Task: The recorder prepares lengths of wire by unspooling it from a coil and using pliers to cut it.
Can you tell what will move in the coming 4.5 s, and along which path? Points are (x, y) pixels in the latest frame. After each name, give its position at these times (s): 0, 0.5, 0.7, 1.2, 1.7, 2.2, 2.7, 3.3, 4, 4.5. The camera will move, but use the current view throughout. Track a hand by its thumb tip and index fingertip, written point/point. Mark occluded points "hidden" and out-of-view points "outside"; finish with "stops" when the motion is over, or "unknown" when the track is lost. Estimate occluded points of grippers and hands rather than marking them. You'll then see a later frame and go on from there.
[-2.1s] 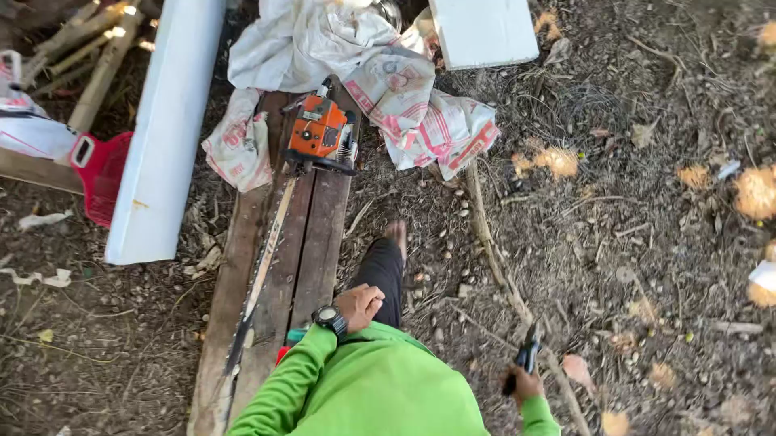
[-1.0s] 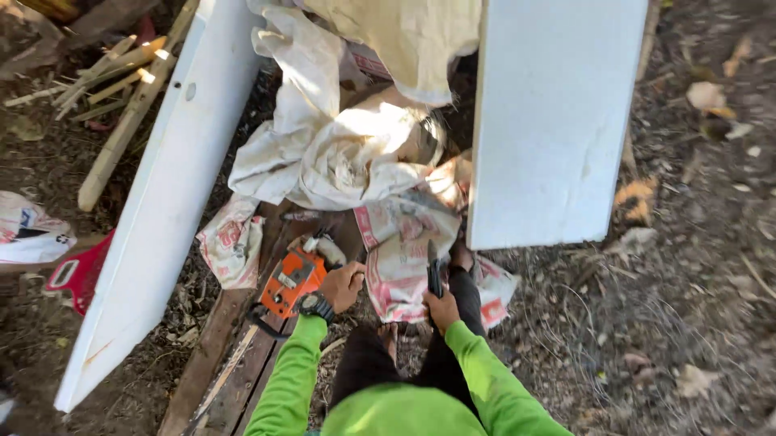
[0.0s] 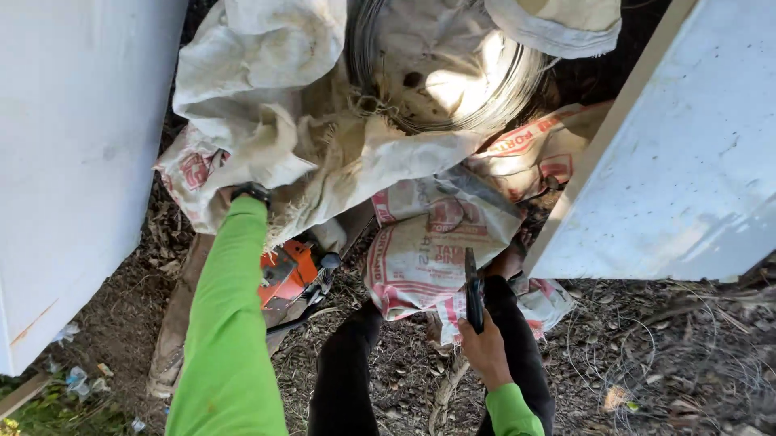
black-handled pliers: (473, 291) (482, 294) (490, 296) (504, 298) (503, 293) (498, 294) (504, 296) (512, 296) (502, 294) (512, 300)
coil of steel wire: (446, 51) (446, 51) (431, 63) (424, 72) (389, 70) (322, 66) (415, 89) (421, 91) (389, 27) (233, 87)
frayed white woven sack: (291, 121) (273, 133) stops
left hand: (332, 135)/(320, 108) (505, 125)/(480, 78) (487, 113)/(486, 95) (476, 121)/(472, 110) (343, 101)/(355, 89) (329, 71)/(328, 74) (457, 147)/(449, 121) (474, 153)/(467, 125) (367, 84)/(358, 71) (112, 67)/(128, 127)
right hand: (460, 320)/(466, 310) (468, 323)/(477, 307) (475, 324)/(481, 314) (488, 321)/(493, 314) (485, 315)/(486, 312) (480, 317)/(480, 318) (488, 318)/(489, 319) (496, 323)/(493, 326) (484, 312)/(483, 315) (493, 318)/(489, 322)

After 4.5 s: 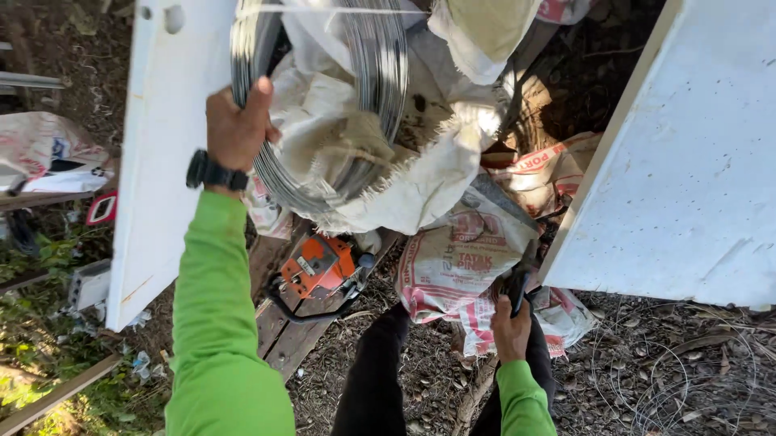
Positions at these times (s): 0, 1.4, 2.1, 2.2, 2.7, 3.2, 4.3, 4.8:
black-handled pliers: (520, 281) outside outside outside outside outside outside outside
coil of steel wire: (320, 97) outside outside outside outside outside outside outside
left hand: (269, 79)/(265, 114) outside outside outside outside outside outside outside
right hand: (502, 294)/(499, 300) outside outside outside outside outside outside outside

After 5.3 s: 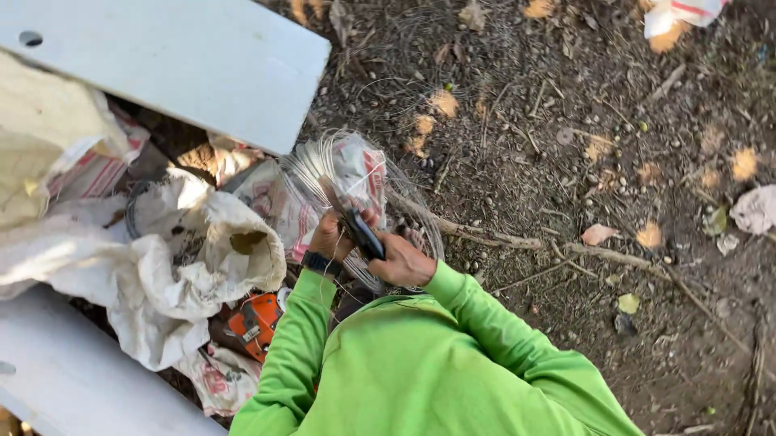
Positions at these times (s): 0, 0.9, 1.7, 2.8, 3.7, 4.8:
black-handled pliers: (355, 224) (601, 357) (553, 344) outside outside hidden
coil of steel wire: (361, 206) (523, 115) (617, 124) outside outside outside
left hand: (340, 203)/(352, 202) (471, 78)/(469, 97) (605, 108)/(583, 111) outside outside outside
right hand: (373, 269)/(368, 258) (580, 344)/(576, 348) (553, 336)/(542, 346) outside outside outside

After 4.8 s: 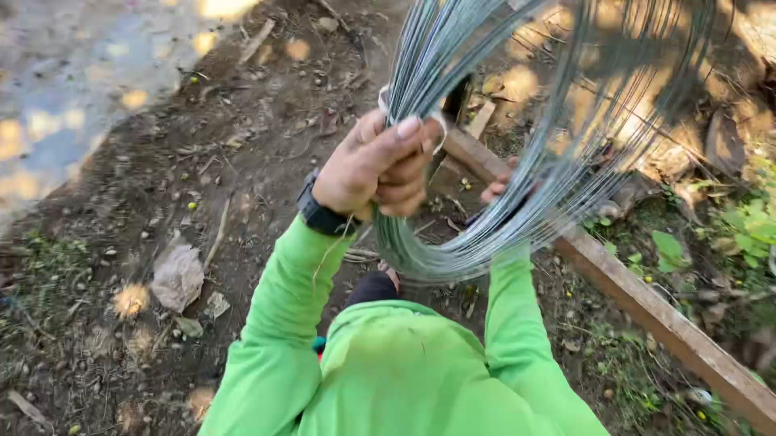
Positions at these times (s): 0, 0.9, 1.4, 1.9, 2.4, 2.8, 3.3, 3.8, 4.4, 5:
black-handled pliers: hidden (547, 226) (543, 256) (532, 285) (522, 379) (511, 393) (477, 375) (470, 321) (498, 310) (495, 306)
coil of steel wire: (540, 115) (464, 176) (485, 188) (491, 186) (488, 180) (493, 171) (493, 171) (493, 171) (486, 170) (460, 154)
left hand: (405, 112)/(396, 152) (382, 153)/(379, 166) (402, 144)/(399, 156) (407, 168)/(404, 178) (398, 205)/(391, 203) (370, 237)/(372, 241) (394, 226)/(397, 231) (405, 261)/(404, 265) (386, 182)/(378, 189) (215, 138)/(217, 140)
right hand: (545, 180)/(514, 158) (542, 220)/(518, 215) (548, 239)/(523, 238) (553, 270)/(536, 271) (549, 370)/(534, 371) (540, 388)/(522, 378) (498, 353)/(492, 350) (484, 306)/(485, 299) (507, 289)/(509, 286) (500, 288)/(504, 282)

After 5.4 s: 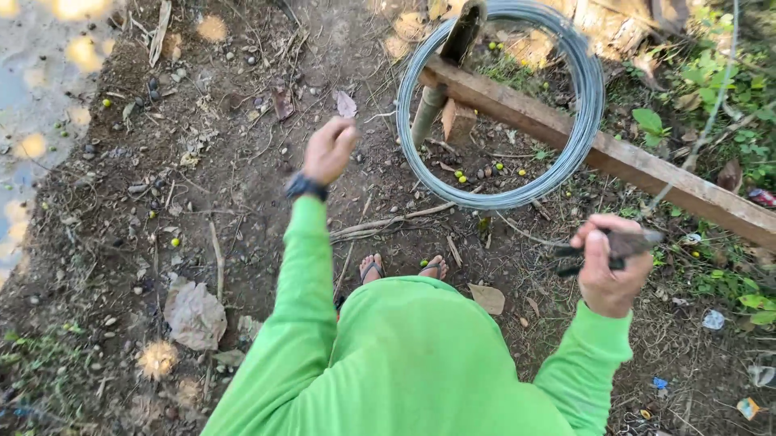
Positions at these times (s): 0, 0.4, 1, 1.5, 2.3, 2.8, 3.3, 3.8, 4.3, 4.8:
black-handled pliers: (612, 248) (648, 342) (567, 238) (541, 222) (436, 311) (457, 316) (451, 359) (453, 361) (460, 365) (464, 365)
left hand: (347, 127)/(349, 120) (410, 77)/(413, 89) (364, 215)/(373, 228) (267, 312)/(287, 288) outside outside outside outside outside outside
right hand: (594, 233)/(596, 223) (640, 319)/(640, 319) (560, 219)/(561, 208) (519, 220)/(507, 217) (417, 318)/(412, 318) (454, 327)/(456, 326) (461, 370)/(462, 363) (465, 364)/(466, 361) (469, 367)/(463, 367) (464, 382)/(467, 377)

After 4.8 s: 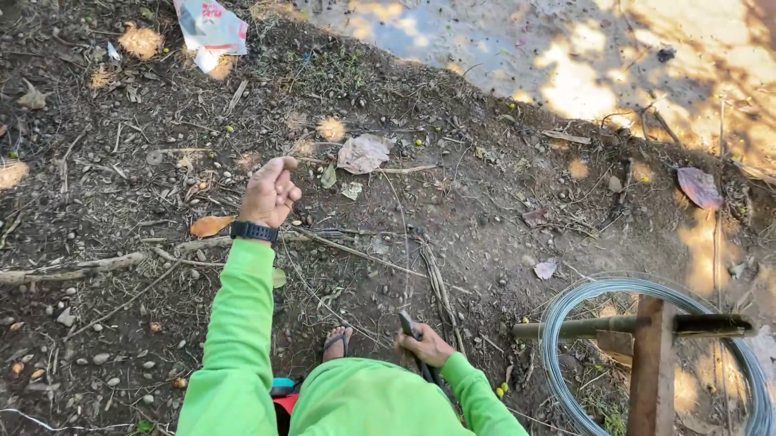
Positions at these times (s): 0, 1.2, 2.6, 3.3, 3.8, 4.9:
black-handled pliers: (415, 339) (407, 318) (444, 339) (445, 342) (407, 314) (416, 341)
left hand: (280, 160)/(292, 164) (213, 179)/(223, 177) (209, 214)/(212, 227) (187, 195)/(202, 206) (190, 165)/(207, 178) (112, 199)/(135, 206)
right hand: (399, 340)/(400, 344) (397, 324)/(399, 321) (433, 348)/(438, 353) (433, 342)/(430, 345) (390, 303)/(384, 296) (399, 349)/(408, 352)

